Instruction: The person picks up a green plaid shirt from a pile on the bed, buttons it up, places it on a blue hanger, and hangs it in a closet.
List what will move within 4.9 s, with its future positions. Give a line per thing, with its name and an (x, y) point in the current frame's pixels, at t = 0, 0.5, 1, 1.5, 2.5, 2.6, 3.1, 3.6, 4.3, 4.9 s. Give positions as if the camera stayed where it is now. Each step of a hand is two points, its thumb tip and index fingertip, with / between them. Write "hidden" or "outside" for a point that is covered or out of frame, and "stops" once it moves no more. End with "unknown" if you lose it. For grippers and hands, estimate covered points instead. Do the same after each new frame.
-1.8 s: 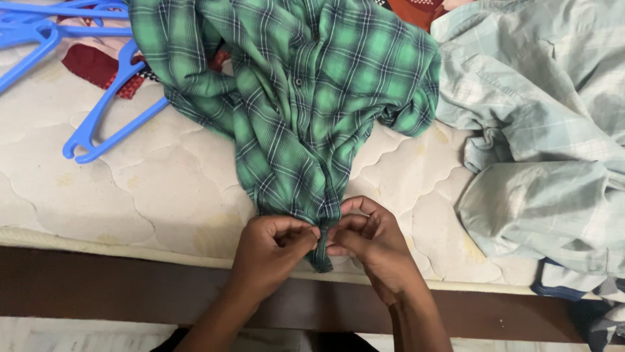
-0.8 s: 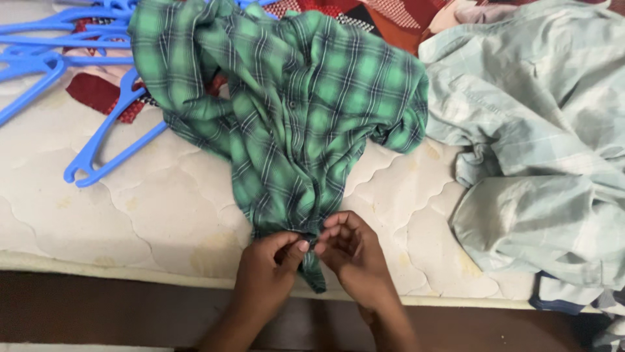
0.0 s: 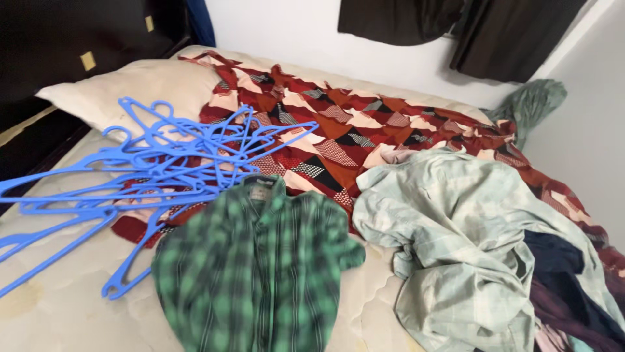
green plaid shirt: (256, 274) (261, 276) (284, 302) (254, 326) (257, 327) (256, 328) (255, 336) (258, 346) (259, 312) hidden
left hand: (226, 330)/(221, 309) (229, 277)/(219, 242) (242, 320)/(240, 291) (247, 303)/(227, 310) (240, 332)/(246, 303) (240, 327)/(242, 307) (242, 334)/(245, 325) (250, 332)/(250, 327) (229, 293)/(224, 288) (142, 276)/(126, 249)
right hand: (304, 314)/(313, 302) (307, 291)/(313, 265) (256, 309)/(272, 308) (286, 292)/(281, 285) (248, 328)/(267, 333) outside (249, 341)/(257, 340) (270, 331)/(273, 334) (279, 322)/(286, 317) unknown

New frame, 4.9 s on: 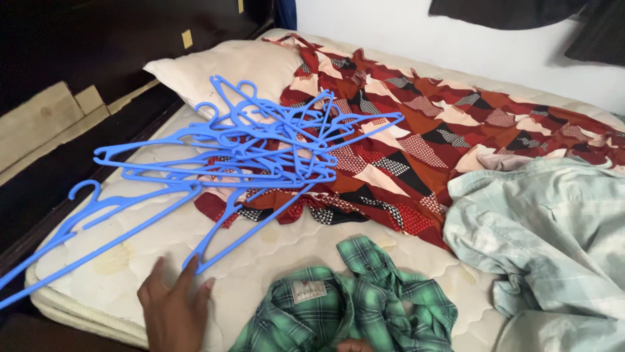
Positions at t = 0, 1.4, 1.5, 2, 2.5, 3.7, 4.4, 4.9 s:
blue plastic hanger: (254, 200) (279, 242) (276, 243) (260, 241) (242, 267) (361, 310) (376, 303) (360, 303)
left hand: (209, 286)/(196, 256) (211, 287)/(188, 293) (210, 291)/(191, 278) (150, 282)/(162, 270) (128, 278)/(144, 275) outside outside (277, 313)/(280, 307)

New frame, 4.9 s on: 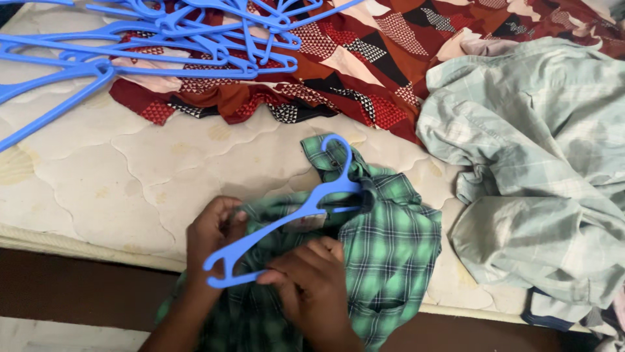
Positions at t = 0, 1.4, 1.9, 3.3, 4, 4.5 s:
green plaid shirt: (352, 259) (345, 277) (321, 289) (318, 293) stops
blue plastic hanger: (337, 198) (345, 212) (336, 219) (332, 215) stops
left hand: (244, 212)/(246, 207) (260, 222)/(254, 205) (282, 239)/(260, 216) (311, 261)/(310, 248) (314, 262)/(311, 252) (314, 264)/(314, 254)
right hand: (263, 272)/(272, 270) (282, 278)/(279, 276) (345, 240)/(359, 258) (329, 257)/(331, 244) (328, 259)/(324, 248) (321, 263)/(323, 256)

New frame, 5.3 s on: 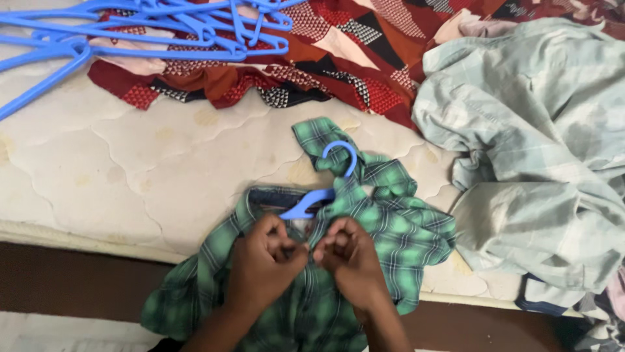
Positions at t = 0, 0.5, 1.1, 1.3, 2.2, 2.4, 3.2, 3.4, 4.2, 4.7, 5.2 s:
green plaid shirt: (308, 279) (305, 271) (309, 272) (309, 271) (302, 274) (305, 276) (303, 277) (304, 273) (306, 273) (304, 273) (304, 261)
left hand: (304, 243)/(284, 231) (284, 241)/(271, 218) (294, 234)/(296, 218) (300, 233)/(301, 212) (295, 233)/(294, 217) (297, 234)/(291, 223) (300, 232)/(304, 232) (300, 230)/(303, 230) (301, 237)/(296, 225) (299, 236)/(297, 231) (278, 224)/(268, 201)
right hand: (315, 254)/(328, 235) (304, 230)/(329, 202) (336, 223)/(361, 207) (323, 231)/(345, 209) (308, 238)/(336, 213) (308, 234)/(339, 212) (309, 233)/(337, 210) (312, 235)/(335, 210) (311, 233)/(333, 211) (308, 236)/(330, 215) (348, 217)/(356, 200)

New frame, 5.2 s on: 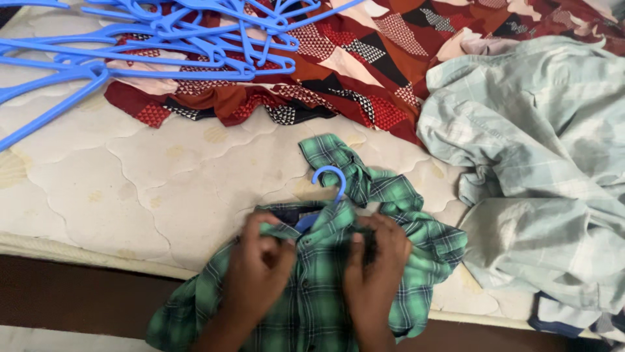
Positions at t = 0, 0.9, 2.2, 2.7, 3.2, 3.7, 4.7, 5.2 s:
green plaid shirt: (312, 282) (314, 290) outside hidden hidden hidden hidden outside
blue plastic hanger: (312, 220) (312, 220) outside hidden hidden hidden hidden outside
left hand: (286, 244)/(277, 220) (289, 263)/(264, 229) unknown
right hand: (355, 236)/(363, 220) (353, 242)/(371, 230) outside unknown

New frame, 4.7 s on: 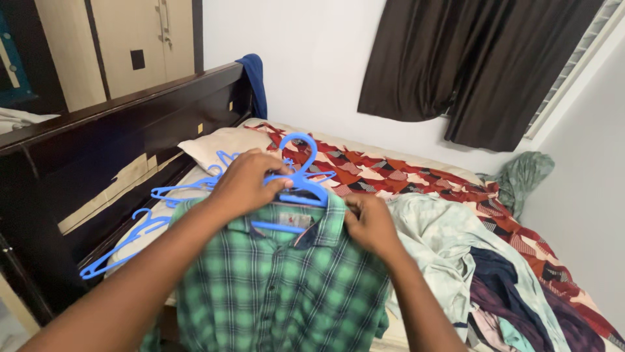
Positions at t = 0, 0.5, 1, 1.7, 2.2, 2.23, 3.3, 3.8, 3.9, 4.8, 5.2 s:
green plaid shirt: (278, 288) (278, 247) (251, 201) (248, 194) (257, 240) (256, 243) (199, 231) (203, 231) (197, 235) (156, 261) (148, 268)
blue plastic hanger: (293, 193) (297, 176) (254, 145) (229, 126) (203, 148) (199, 150) (146, 142) (158, 162) (155, 162) (82, 173) (60, 179)
left hand: (286, 186)/(284, 174) (235, 185)/(231, 178) (192, 148)/(190, 140) (167, 150)/(164, 139) (125, 192)/(118, 182) (121, 193)/(113, 183) (80, 182)/(82, 149) (123, 208)/(114, 170) (122, 208)/(105, 174) (76, 206)/(24, 187) (62, 207)/outside
right hand: (344, 214)/(338, 208) (342, 204)/(334, 200) (321, 181)/(321, 185) (307, 152)/(301, 155) (302, 168)/(286, 161) (300, 169)/(284, 161) (234, 169)/(223, 159) (231, 181)/(223, 173) (230, 183)/(222, 175) (167, 185)/(159, 181) (148, 188)/(143, 181)

